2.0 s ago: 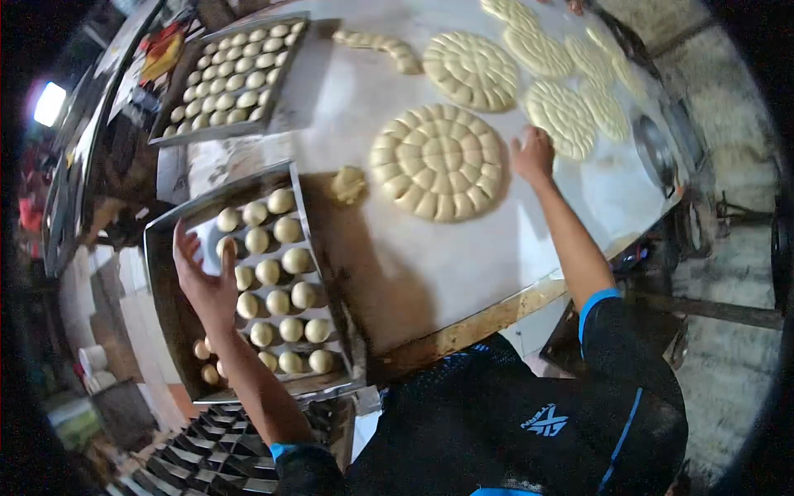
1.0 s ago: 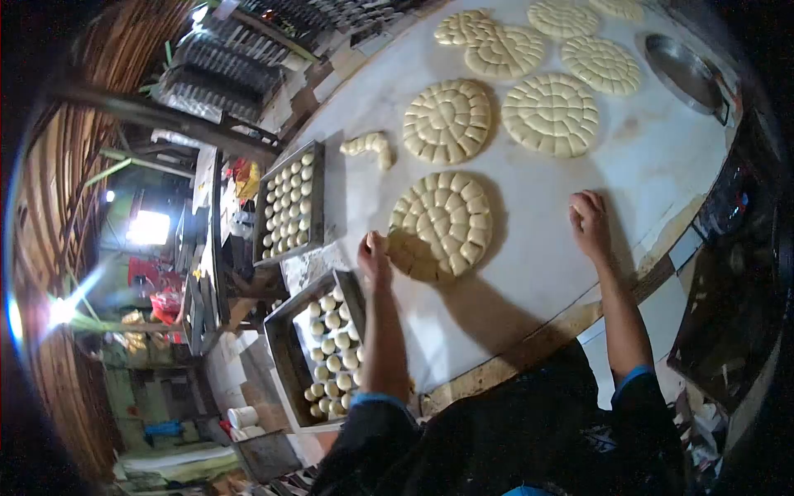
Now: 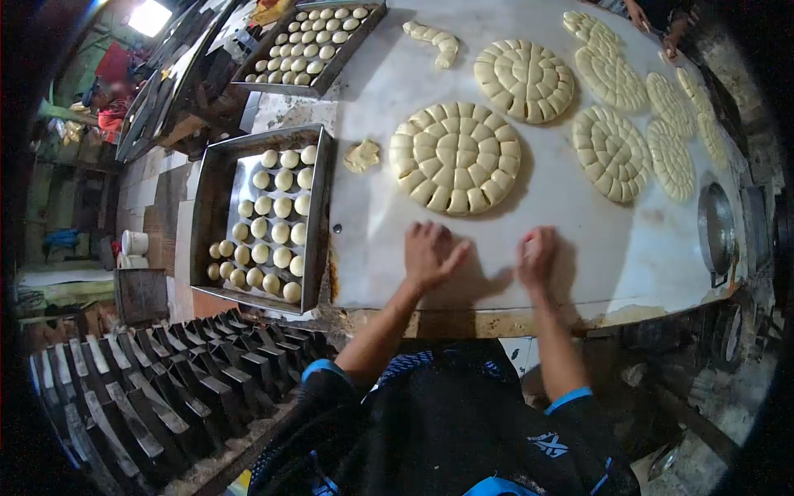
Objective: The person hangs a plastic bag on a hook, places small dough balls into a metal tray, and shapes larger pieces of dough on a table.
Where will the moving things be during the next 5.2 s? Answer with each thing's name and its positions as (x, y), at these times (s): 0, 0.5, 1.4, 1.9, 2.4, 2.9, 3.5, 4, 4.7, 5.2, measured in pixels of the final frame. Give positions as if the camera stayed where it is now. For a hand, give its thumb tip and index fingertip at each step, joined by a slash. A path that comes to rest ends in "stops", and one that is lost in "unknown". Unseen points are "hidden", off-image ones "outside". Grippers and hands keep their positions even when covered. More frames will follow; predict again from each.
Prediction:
small dough ball: hidden hidden (497, 223) (268, 162) (251, 161) stops
small dough ball: hidden hidden hidden hidden (450, 52) (432, 74) (393, 247) (371, 274) hidden hidden
small dough ball: hidden hidden hidden hidden hidden hidden (435, 249) (538, 284) hidden hidden
left hand: (462, 247)/(443, 229) (449, 237)/(445, 229) (245, 199)/(235, 188) (243, 193)/(220, 170) (456, 62)/(439, 61) (434, 54)/(434, 61) (398, 251)/(395, 238) (383, 279)/(375, 272) (403, 234)/(401, 228) (399, 214)/(396, 210)
right hand: (521, 241)/(529, 242) (524, 237)/(528, 233) (477, 214)/(478, 213) (239, 181)/(236, 170) (560, 260)/(562, 261) (579, 262)/(582, 261) (436, 285)/(445, 251) (530, 289)/(543, 289) (570, 220)/(575, 216) (570, 200)/(572, 197)

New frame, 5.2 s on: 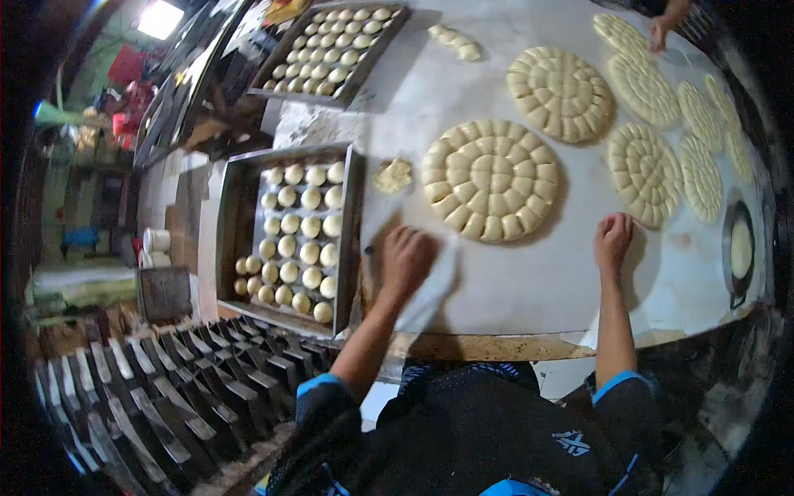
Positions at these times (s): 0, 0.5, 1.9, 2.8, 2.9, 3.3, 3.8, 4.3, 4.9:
small dough ball: hidden (286, 258) hidden hidden hidden (252, 241) stops
small dough ball: hidden (562, 266) hidden hidden hidden (241, 242) stops
small dough ball: hidden hidden (426, 36) (514, 275) (491, 291) (422, 356) hidden hidden hidden
small dough ball: hidden hidden hidden (533, 260) (508, 271) (468, 330) (599, 314) hidden hidden
small dough ball: hidden hidden (444, 59) (567, 259) (567, 266) stops
left hand: (434, 244)/(431, 240) (281, 279)/(276, 257) (430, 38)/(425, 20) (516, 277)/(511, 260) (481, 305)/(475, 288) (429, 376)/(434, 350) (427, 294)/(428, 278) (442, 281)/(440, 275) (456, 254)/(456, 245)
right hand: (603, 226)/(605, 224) (561, 253)/(558, 252) (600, 280)/(603, 278) (582, 309)/(581, 310) (553, 336)/(551, 334) (449, 359)/(461, 347) (608, 305)/(614, 308) (625, 277)/(629, 274) (625, 239)/(629, 239)

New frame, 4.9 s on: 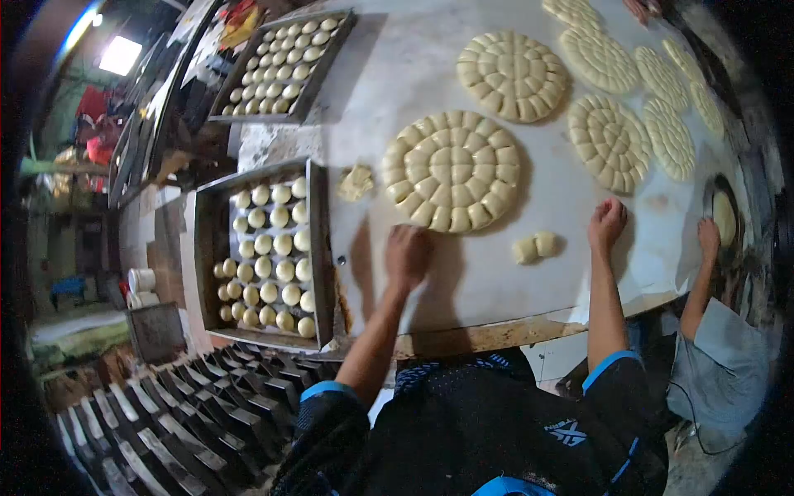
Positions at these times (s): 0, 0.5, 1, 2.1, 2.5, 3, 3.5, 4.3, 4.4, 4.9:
small dough ball: hidden (507, 226) (263, 245) (240, 242) (233, 241) stops
small dough ball: (525, 250) (525, 250) (525, 250) (473, 288) (382, 333) hidden hidden hidden hidden (216, 227)
small dough ball: (545, 244) (545, 244) (545, 244) (500, 294) (454, 334) hidden hidden hidden (572, 258) (211, 221)
left hand: (426, 251)/(424, 241) (227, 263)/(216, 247) (195, 283)/(181, 272) (496, 306)/(485, 291) (379, 343)/(360, 329) (415, 290)/(409, 274) (411, 281)/(407, 275) (408, 310)/(414, 290) (357, 316)/(363, 294) (207, 240)/(188, 227)
right hand: (598, 210)/(602, 209) (498, 223)/(497, 217) (234, 267)/(228, 255) (537, 299)/(520, 284) (438, 344)/(459, 329) (550, 287)/(560, 282) (567, 246)/(571, 242) (542, 238)/(544, 234) (559, 247)/(561, 245) (193, 242)/(188, 228)

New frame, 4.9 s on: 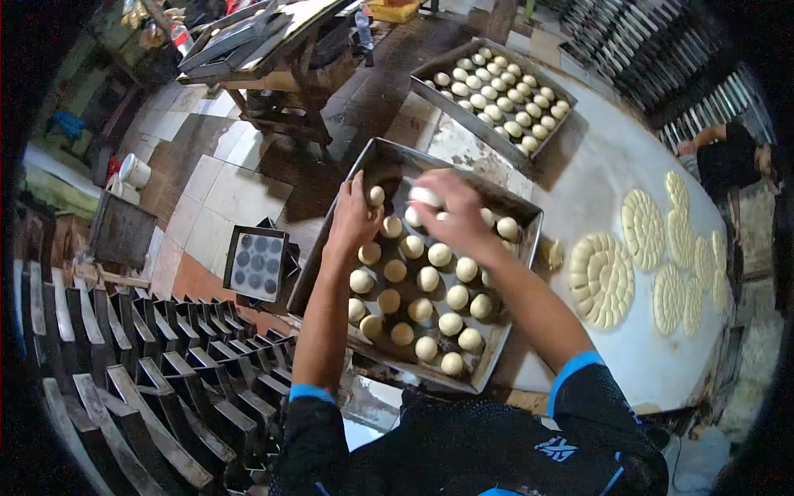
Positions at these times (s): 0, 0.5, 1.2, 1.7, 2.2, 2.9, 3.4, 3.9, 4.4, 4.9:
small dough ball: (426, 197) (397, 201) stops
small dough ball: hidden hidden (541, 254) (523, 384) (540, 366) (610, 360) hidden hidden hidden (601, 349)
small dough ball: hidden hidden hidden (554, 372) (557, 348) (561, 318) hidden hidden hidden (414, 179)
cut dough piece: hidden hidden hidden (566, 339) (566, 339) (579, 313) stops
left hand: (379, 207)/(362, 173) (556, 374)/(559, 355) (566, 273)/(540, 265) (552, 390)/(553, 380) (576, 385)/(573, 380) (583, 330)/(570, 311) (572, 353)/(572, 340) (574, 339)/(574, 331) (570, 345)/(574, 335) (433, 215)/(440, 192)
right hand: (423, 210)/(427, 189) (614, 298)/(615, 300) (629, 375)/(630, 376) (557, 394)/(544, 385) (608, 352)/(627, 332) (634, 356)/(628, 356) (629, 355)/(631, 353) (624, 343)/(627, 340) (624, 331)/(626, 329) (608, 338)/(603, 336)

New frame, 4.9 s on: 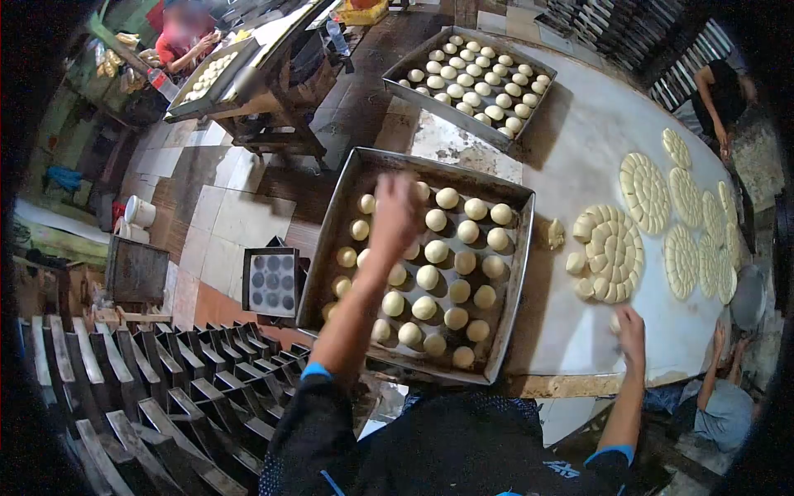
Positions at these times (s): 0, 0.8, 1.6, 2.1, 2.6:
small dough ball: (615, 324) (393, 182) stops
small dough ball: (395, 184) (373, 182) stops
left hand: (417, 216)/(421, 192) (366, 335)/(317, 325) (338, 354)/(330, 354) (315, 367)/(316, 369) (264, 298)/(264, 302)
right hand: (619, 313)/(615, 310) (543, 291)/(549, 283) (493, 397)/(496, 392) (245, 361)/(240, 341) (242, 295)/(248, 274)

